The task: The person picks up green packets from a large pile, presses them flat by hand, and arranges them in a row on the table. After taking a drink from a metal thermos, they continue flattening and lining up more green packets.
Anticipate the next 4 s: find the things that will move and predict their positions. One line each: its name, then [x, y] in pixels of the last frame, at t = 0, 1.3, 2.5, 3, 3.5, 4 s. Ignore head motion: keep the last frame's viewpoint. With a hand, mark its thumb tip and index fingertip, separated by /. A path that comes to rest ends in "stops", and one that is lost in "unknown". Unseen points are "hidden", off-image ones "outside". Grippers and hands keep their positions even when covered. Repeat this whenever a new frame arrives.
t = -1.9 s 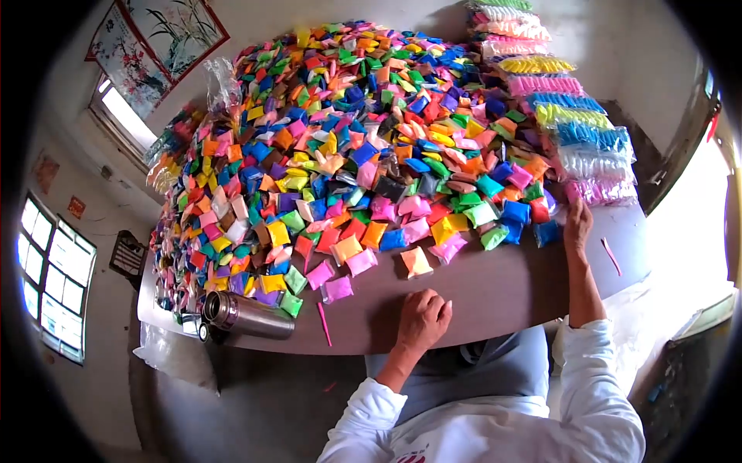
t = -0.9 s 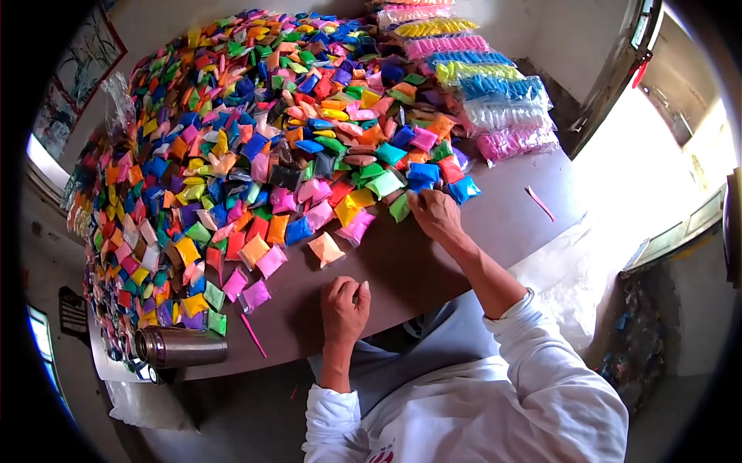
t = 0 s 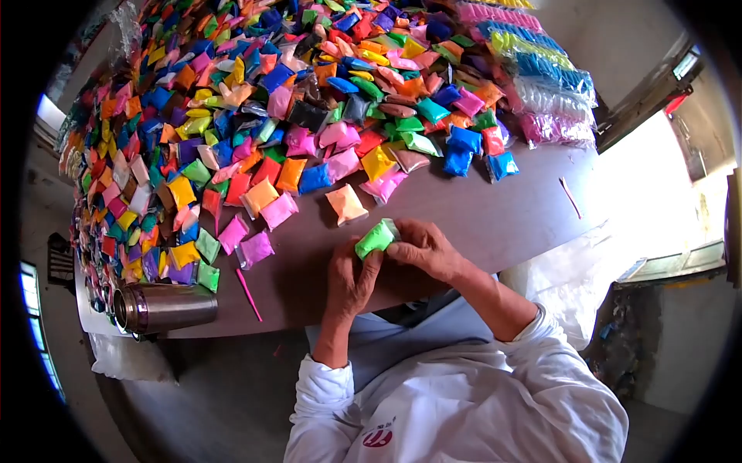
bright green packet: [376, 238] [382, 247] [384, 244] [388, 239] stops
left hand: [378, 252]/[371, 247] [384, 260]/[378, 249] [385, 258]/[380, 249] [403, 262]/[388, 252] stops

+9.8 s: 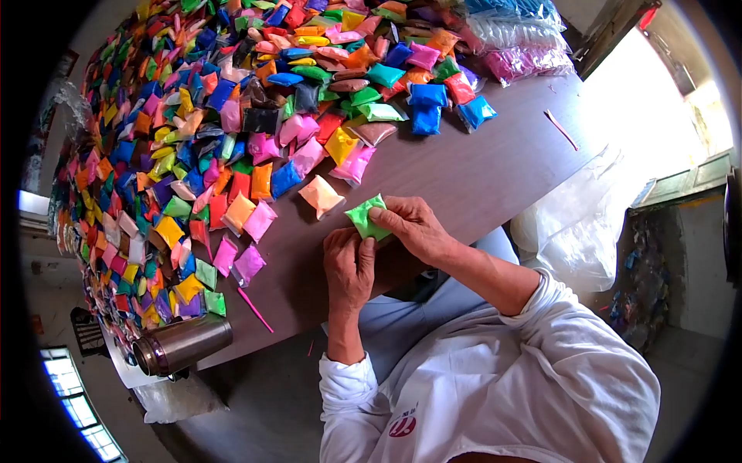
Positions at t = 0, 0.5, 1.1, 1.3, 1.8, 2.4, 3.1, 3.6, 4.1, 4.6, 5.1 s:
right hand: [375, 213]/[364, 220] [368, 226]/[362, 222] [370, 219]/[362, 222] [369, 219]/[361, 222] [367, 222]/[361, 222] [369, 217]/[361, 220] [375, 211]/[362, 219] [370, 225]/[360, 223] [375, 219]/[365, 218] [388, 222]/[378, 206] [364, 221]/[356, 220]

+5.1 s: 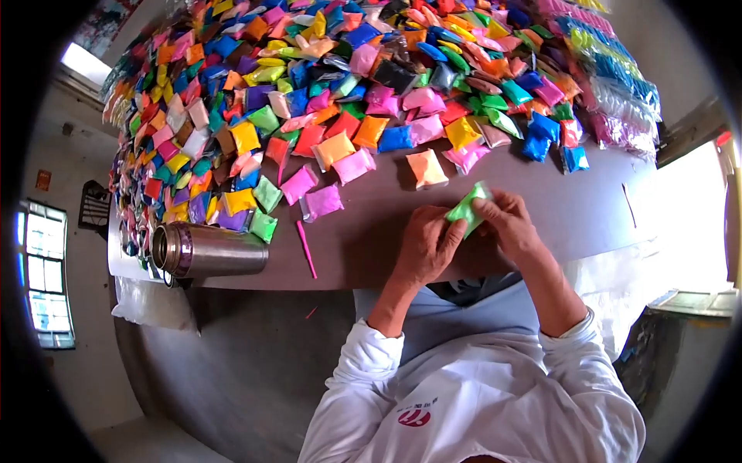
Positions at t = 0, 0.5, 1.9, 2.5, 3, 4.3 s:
bright green packet: [468, 210] [427, 203] hidden [362, 218] stops
green packet: [263, 226] [263, 226] [263, 226] [247, 214] [527, 174] [477, 211]
pale green packet: [267, 194] [267, 194] [267, 194] [253, 191] [537, 160] [536, 175]
left hand: [466, 223]/[459, 222] [467, 232]/[458, 231] [455, 244]/[453, 225] [467, 235]/[458, 236] [473, 230]/[464, 230] [471, 228]/[461, 228]
right hand: [474, 206]/[463, 203] [430, 188]/[429, 176] [262, 225]/[255, 196] [260, 223]/[262, 213] [536, 181]/[544, 167] [481, 214]/[471, 209]

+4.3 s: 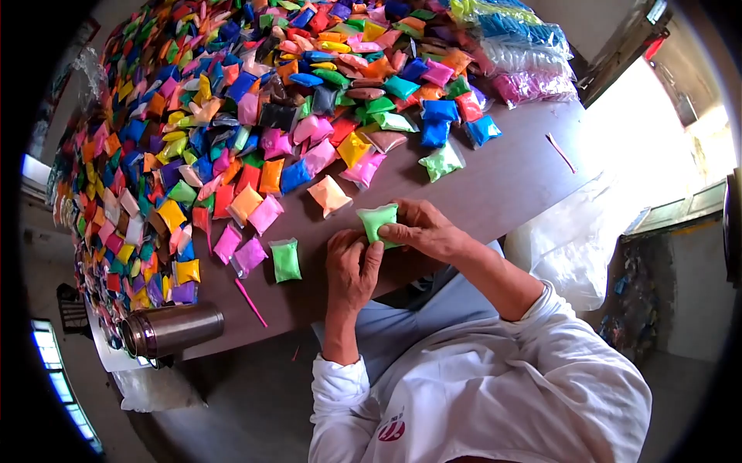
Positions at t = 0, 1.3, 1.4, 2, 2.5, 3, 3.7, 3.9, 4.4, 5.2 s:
green packet: [379, 223] [381, 224] [382, 225] [379, 227] [382, 226] [347, 191] [306, 254] stops
magenta pink packet: [228, 243] [228, 243] [228, 243] [228, 243] [228, 243] [228, 243] [228, 243] [228, 243] [210, 231] [211, 233]
light pink packet: [265, 214] [265, 214] [265, 214] [265, 214] [265, 214] [265, 214] [265, 214] [265, 214] [277, 189] [272, 198]
right hand: [382, 226]/[375, 223] [378, 234]/[379, 232] [378, 232]/[375, 232] [384, 217]/[379, 230] [381, 227]/[383, 234] [354, 190]/[354, 176] [305, 248]/[303, 228] [285, 233]/[278, 216] [237, 233]/[224, 230] [404, 167]/[400, 157]

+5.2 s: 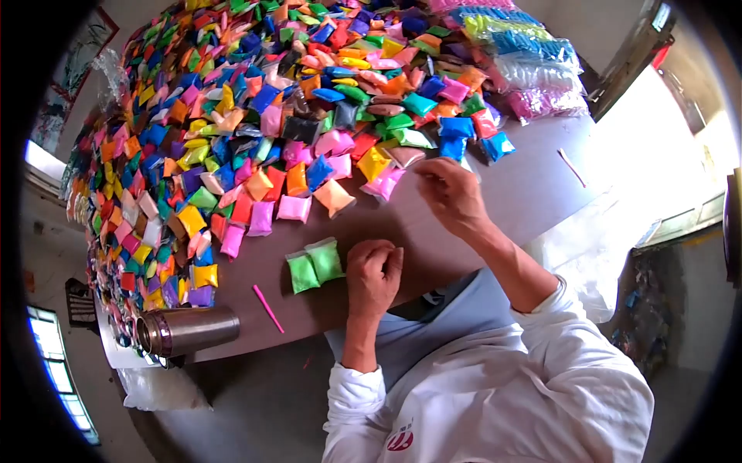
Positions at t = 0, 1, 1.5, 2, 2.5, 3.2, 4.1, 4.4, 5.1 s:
pale green packet: [467, 169] [405, 238] [403, 242] [398, 237] [398, 236] [393, 231] [382, 215] [349, 227] [351, 254]
left hand: [399, 250]/[393, 253] [401, 253]/[391, 256] [404, 254]/[399, 248] [400, 252]/[393, 254] [405, 255]/[393, 248] [398, 251]/[392, 256] [400, 253]/[393, 254] [406, 254]/[396, 256] [437, 271]/[430, 263]
right hand: [423, 182]/[419, 172] [410, 246]/[404, 231] [400, 250]/[396, 247] [395, 238]/[401, 244] [396, 239]/[398, 240] [406, 211]/[399, 236] [382, 208]/[382, 210] [350, 222]/[353, 204] [351, 248]/[353, 231]

